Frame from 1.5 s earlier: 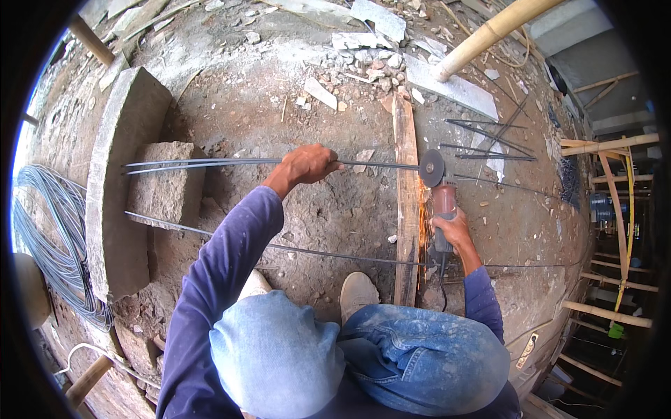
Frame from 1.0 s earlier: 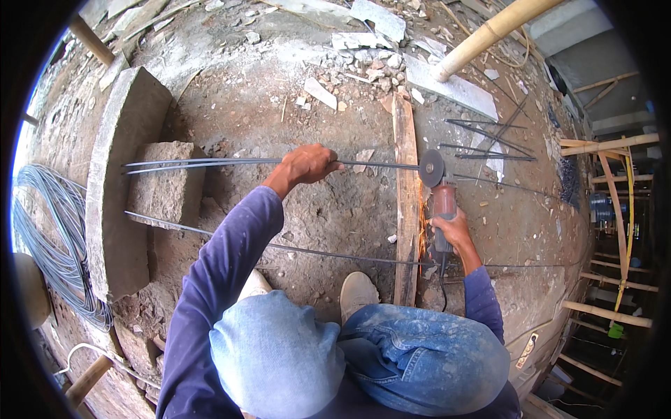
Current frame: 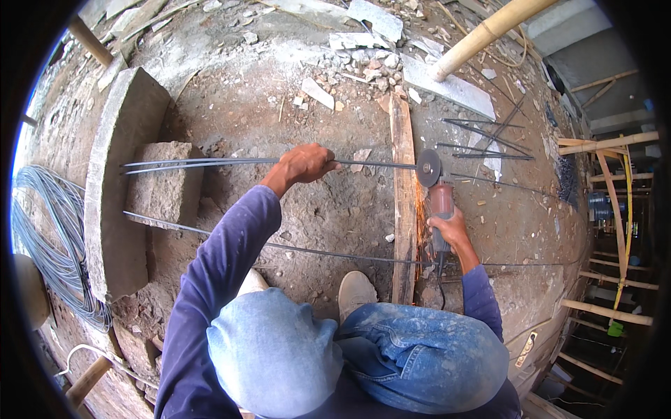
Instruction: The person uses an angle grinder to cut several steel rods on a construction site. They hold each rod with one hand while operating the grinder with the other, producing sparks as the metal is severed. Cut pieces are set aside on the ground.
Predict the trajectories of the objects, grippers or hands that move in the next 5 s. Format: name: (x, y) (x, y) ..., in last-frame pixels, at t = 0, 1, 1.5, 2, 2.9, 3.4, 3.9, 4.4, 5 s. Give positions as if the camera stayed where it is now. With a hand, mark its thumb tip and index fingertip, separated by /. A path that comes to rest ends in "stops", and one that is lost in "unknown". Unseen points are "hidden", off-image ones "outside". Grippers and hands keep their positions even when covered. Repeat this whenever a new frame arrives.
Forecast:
angle grinder: (440, 196) (440, 196) (440, 194) (439, 198) (466, 259) (476, 270) (475, 262) stops
short steel rod: (268, 161) (268, 161) (268, 162) (267, 163) (312, 146) (274, 203) (269, 230) (260, 209) (270, 214)
long steel rod: (385, 260) (385, 260) (385, 260) (385, 260) (385, 260) (385, 260) (385, 260) (374, 241) (381, 243)
left hand: (340, 167)/(326, 167) (341, 168)/(326, 167) (341, 167)/(326, 168) (339, 167)/(323, 166) (325, 151)/(315, 148) (343, 220)/(344, 215) (345, 258)/(328, 249) (334, 240)/(317, 229) (347, 244)/(331, 232)
right hand: (429, 220)/(435, 209) (430, 218)/(436, 209) (429, 219)/(436, 207) (428, 221)/(435, 210) (447, 275)/(454, 268) (460, 284)/(464, 276) (457, 276)/(457, 271) (461, 279)/(462, 272) (457, 276)/(457, 271)

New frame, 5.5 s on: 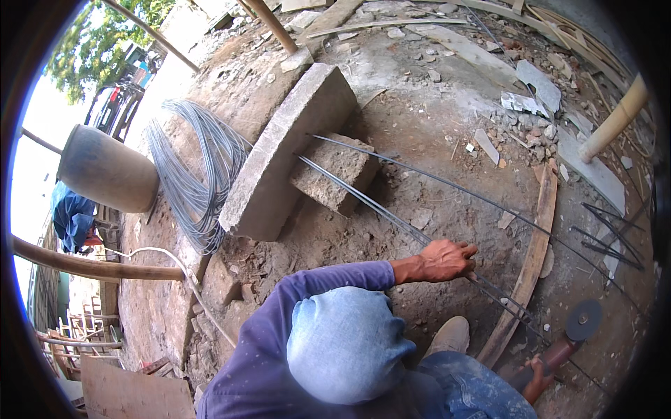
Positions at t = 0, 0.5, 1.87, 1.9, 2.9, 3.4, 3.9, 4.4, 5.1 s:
angle grinder: (559, 351) (559, 350) (541, 363) (540, 364) (516, 361) stops
short steel rod: (415, 231) (414, 230) (420, 246) stops
left hand: (469, 278)/(460, 266) (466, 273)/(457, 263) (458, 278)/(447, 268) (458, 277)/(446, 268) (460, 272)/(444, 264) stops
right hand: (538, 359)/(541, 355) (537, 359)/(541, 354) (517, 374)/(527, 369) (515, 374)/(526, 370) (492, 376)/(508, 370) (488, 374)/(505, 368) (491, 369)/(507, 364) stops

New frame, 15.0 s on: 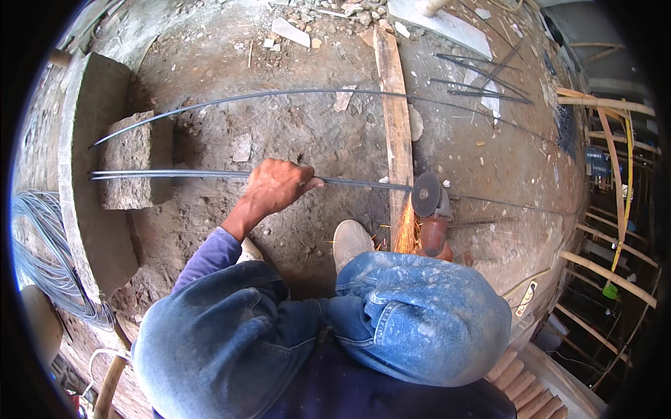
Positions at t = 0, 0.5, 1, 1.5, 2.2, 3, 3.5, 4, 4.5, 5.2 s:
angle grinder: (433, 223) (432, 224) (433, 223) (432, 224) (434, 220) (432, 225) (431, 221) (429, 224) (433, 236) (430, 253)
short steel rod: (258, 175) (258, 175) (257, 175) (257, 175) (257, 175) (257, 176) (256, 176) (257, 177) (268, 178) (271, 176)
long steel rod: (383, 185) (382, 186) (383, 185) (383, 186) (383, 186) (383, 186) (383, 185) (383, 185) (380, 185) (361, 184)
left hand: (321, 185)/(299, 182) (321, 185)/(299, 182) (322, 185)/(299, 182) (321, 186)/(299, 181) (321, 186)/(299, 183) (321, 185)/(298, 183) (321, 185)/(299, 182) (318, 185)/(296, 181) (305, 183)/(283, 179) (289, 186)/(272, 178)
right hand: (419, 247)/(430, 233) (417, 248)/(429, 234) (419, 248)/(430, 235) (420, 249)/(430, 235) (417, 249)/(428, 236) (417, 250)/(427, 237) (415, 250)/(424, 237) (413, 249)/(427, 237) (412, 258)/(420, 250) (414, 270)/(418, 261)

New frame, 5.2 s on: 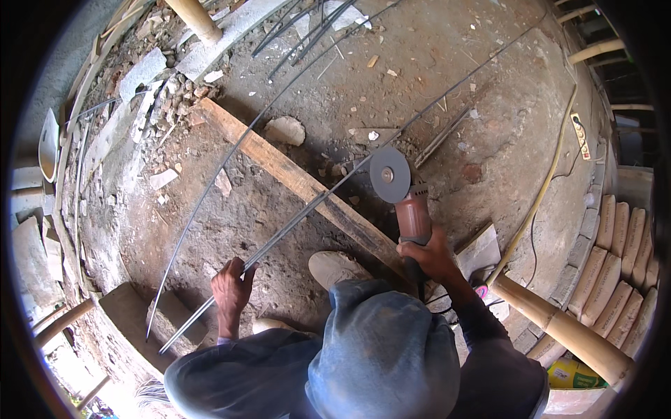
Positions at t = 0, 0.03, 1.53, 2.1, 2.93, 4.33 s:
angle grinder: (411, 214) (411, 213) (488, 187) (520, 180) (522, 169) (522, 166)
short steel rod: (239, 271) (239, 271) (243, 261) (244, 258) (242, 262) (230, 278)
right hand: (403, 246)/(408, 229) (403, 247)/(407, 230) (470, 208)/(498, 186) (508, 186)/(502, 186) (511, 171)/(505, 173) (505, 165)/(532, 182)

